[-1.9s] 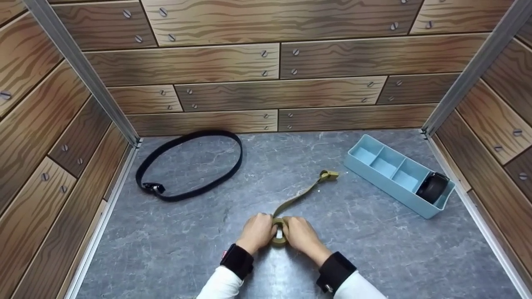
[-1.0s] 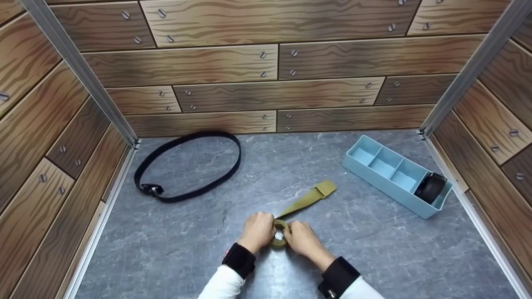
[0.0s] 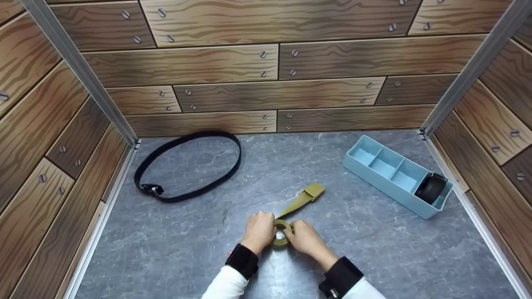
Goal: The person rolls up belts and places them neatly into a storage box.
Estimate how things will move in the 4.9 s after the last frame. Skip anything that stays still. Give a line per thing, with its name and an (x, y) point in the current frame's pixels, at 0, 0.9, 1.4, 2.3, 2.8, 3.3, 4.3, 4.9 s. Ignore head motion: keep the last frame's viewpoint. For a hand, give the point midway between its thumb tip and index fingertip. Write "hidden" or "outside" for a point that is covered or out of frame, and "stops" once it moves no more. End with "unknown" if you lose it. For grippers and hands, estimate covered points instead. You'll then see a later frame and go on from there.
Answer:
left hand: (279, 228) (281, 228) (283, 227) (282, 228) (285, 229) (285, 228) (291, 213) (295, 218)
right hand: (293, 234) (291, 228) (294, 232) (296, 234) (296, 231) (297, 228) (296, 217) (302, 222)

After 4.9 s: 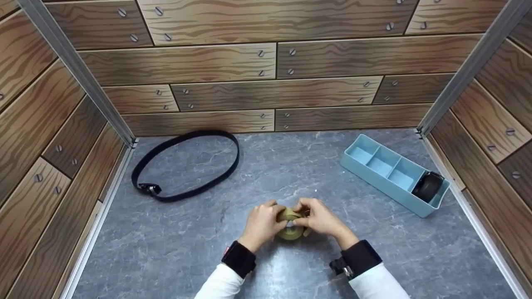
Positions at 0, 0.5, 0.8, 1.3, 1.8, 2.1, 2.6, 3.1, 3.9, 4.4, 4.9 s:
olive yellow belt: (289, 223) (291, 221) (292, 221) (292, 228) (323, 206) (364, 178) (418, 162) (408, 165) (404, 166) (405, 167) (406, 175)
left hand: (293, 217) (297, 225) (295, 227) (296, 228) (296, 221) (289, 223) (285, 229) (284, 231) (283, 231) (283, 230) (267, 218)
right hand: (300, 221) (305, 220) (305, 223) (300, 229) (332, 204) (372, 175) (427, 161) (413, 170) (409, 174) (405, 173) (381, 178)

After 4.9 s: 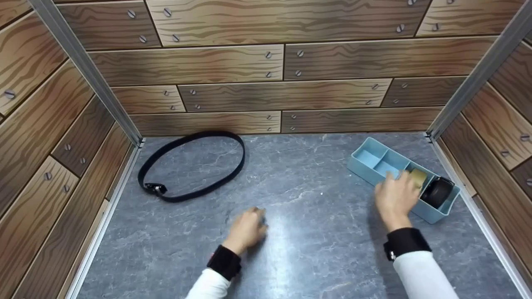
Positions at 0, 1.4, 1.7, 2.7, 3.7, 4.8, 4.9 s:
black belt with metal buckle: (195, 135) (223, 142) (236, 154) (301, 170) (322, 168) (332, 163) (332, 164)
left hand: (272, 221) (276, 218) (298, 231) (266, 228) (244, 214) (274, 222) (280, 226)
right hand: (389, 182) (309, 211) (303, 214) (341, 222) (345, 223) (296, 231) (297, 230)

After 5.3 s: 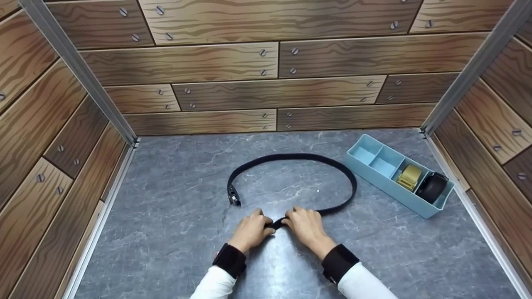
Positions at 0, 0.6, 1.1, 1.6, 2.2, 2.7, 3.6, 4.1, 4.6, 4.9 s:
left hand: (282, 230) (280, 227) (283, 228) (275, 218) (278, 219) (280, 220) (279, 219) (282, 222) stops
right hand: (294, 222) (288, 226) (283, 227) (285, 231) (286, 226) (290, 229) stops

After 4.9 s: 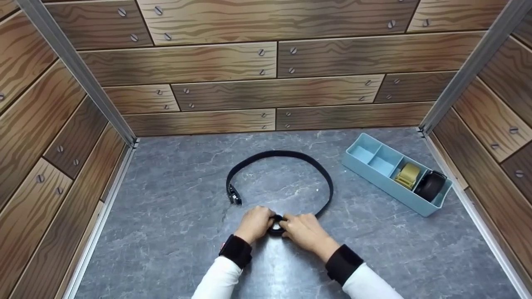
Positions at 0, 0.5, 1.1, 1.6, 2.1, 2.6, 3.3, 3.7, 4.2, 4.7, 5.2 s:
black belt with metal buckle: (318, 165) (316, 168) (316, 171) (314, 173) (312, 177) (310, 178) (307, 181) (306, 181) (304, 183) (301, 185) (299, 187)

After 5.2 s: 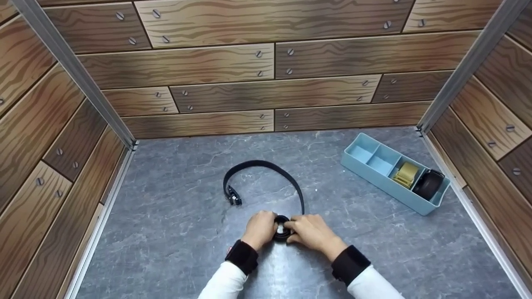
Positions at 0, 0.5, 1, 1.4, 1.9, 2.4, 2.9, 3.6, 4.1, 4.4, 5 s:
black belt with metal buckle: (298, 187) (296, 188) (296, 190) (296, 190) (298, 194) (297, 196) (295, 197) (295, 199) (296, 201) stops

